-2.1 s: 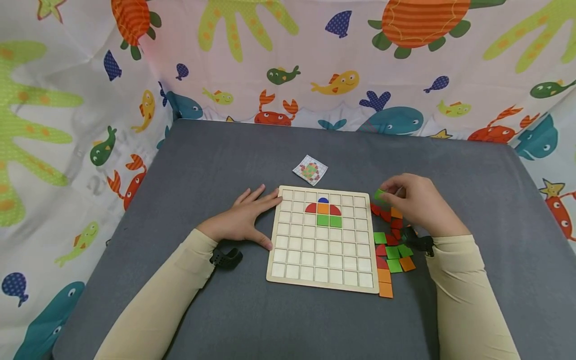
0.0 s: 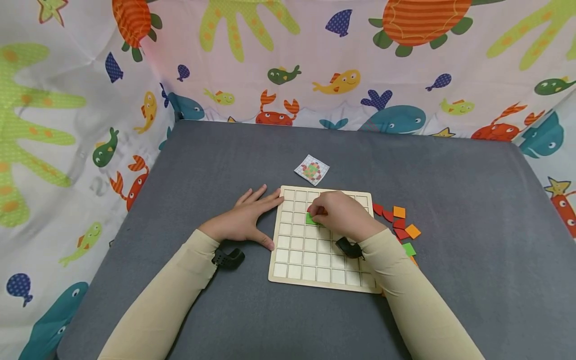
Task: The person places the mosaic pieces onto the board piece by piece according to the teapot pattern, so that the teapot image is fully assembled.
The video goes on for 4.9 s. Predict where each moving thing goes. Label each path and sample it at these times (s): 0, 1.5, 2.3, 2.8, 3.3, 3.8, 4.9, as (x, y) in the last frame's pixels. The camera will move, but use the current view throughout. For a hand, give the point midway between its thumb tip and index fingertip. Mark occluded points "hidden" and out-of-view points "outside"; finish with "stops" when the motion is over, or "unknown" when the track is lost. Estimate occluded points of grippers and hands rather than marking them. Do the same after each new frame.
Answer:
orange square tile: (399, 212) (398, 211) (369, 212) (340, 227) (337, 234) stops
right hand: (314, 219) (394, 211) (371, 212) (346, 227) (341, 234) (349, 231) (380, 235)

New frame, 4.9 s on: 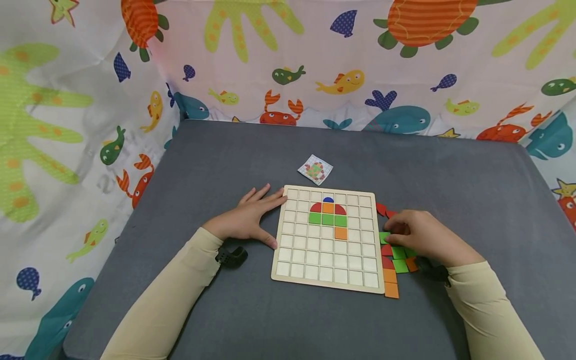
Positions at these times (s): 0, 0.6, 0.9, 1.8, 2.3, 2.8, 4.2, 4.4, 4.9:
green square tile: (384, 237) (382, 230) (369, 225) (328, 230) stops
orange square tile: (417, 230) (417, 230) (417, 230) (417, 230) (417, 230) hidden (411, 229) (409, 228) (398, 210)
right hand: (384, 236) (385, 231) (372, 227) (330, 231) (332, 233) (356, 223) (410, 230) (408, 230) (394, 214)

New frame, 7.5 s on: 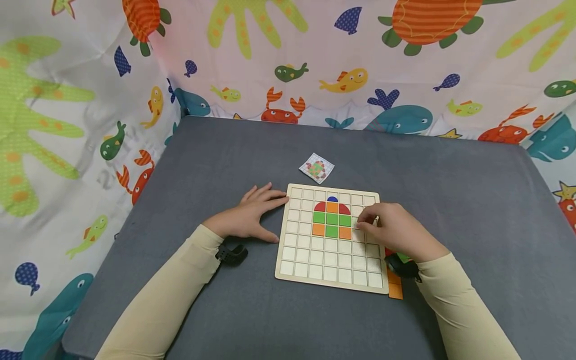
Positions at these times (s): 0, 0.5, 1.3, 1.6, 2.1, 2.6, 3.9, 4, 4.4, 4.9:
green square tile: hidden hidden (415, 252) (419, 245) (381, 236) (347, 239) (345, 247) stops
right hand: (359, 227) (387, 237) (414, 253) (418, 245) (385, 237) (354, 241) (370, 244) (376, 245) (398, 255) (413, 268)

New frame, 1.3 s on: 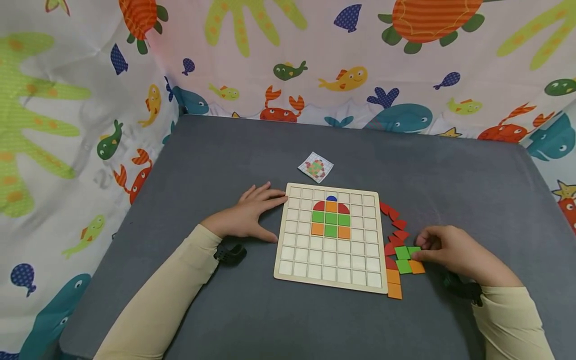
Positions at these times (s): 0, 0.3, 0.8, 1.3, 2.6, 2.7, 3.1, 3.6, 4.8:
green square tile: (414, 252) (418, 244) (381, 235) (346, 239) (344, 247) stops
orange square tile: (417, 267) (417, 267) (417, 267) (417, 267) (417, 267) (417, 267) (417, 267) (418, 268) (356, 239)
right hand: (413, 253) (417, 245) (384, 237) (353, 241) (369, 243) (376, 245) (397, 254) (412, 267) (354, 239)

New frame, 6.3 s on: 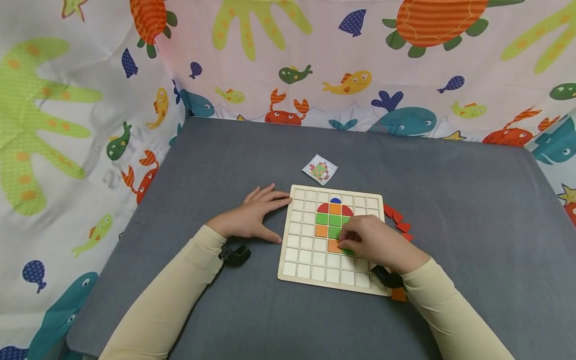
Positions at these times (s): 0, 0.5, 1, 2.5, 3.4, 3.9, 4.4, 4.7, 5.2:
green square tile: hidden hidden (405, 255) (362, 236) (319, 243) stops
right hand: (341, 246) (372, 245) (401, 256) (367, 237) (324, 245) (328, 244) (358, 249) (377, 260) (392, 277)

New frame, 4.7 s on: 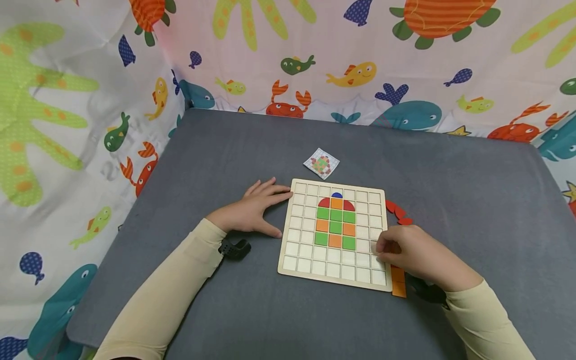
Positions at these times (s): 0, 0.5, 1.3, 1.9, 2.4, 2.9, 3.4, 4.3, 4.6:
orange square tile: (398, 274) (398, 274) (397, 274) (388, 258) (352, 256) stops
right hand: (378, 256) (393, 274) (395, 276) (390, 260) (356, 257) (350, 257) (365, 258) (402, 264) (402, 266)

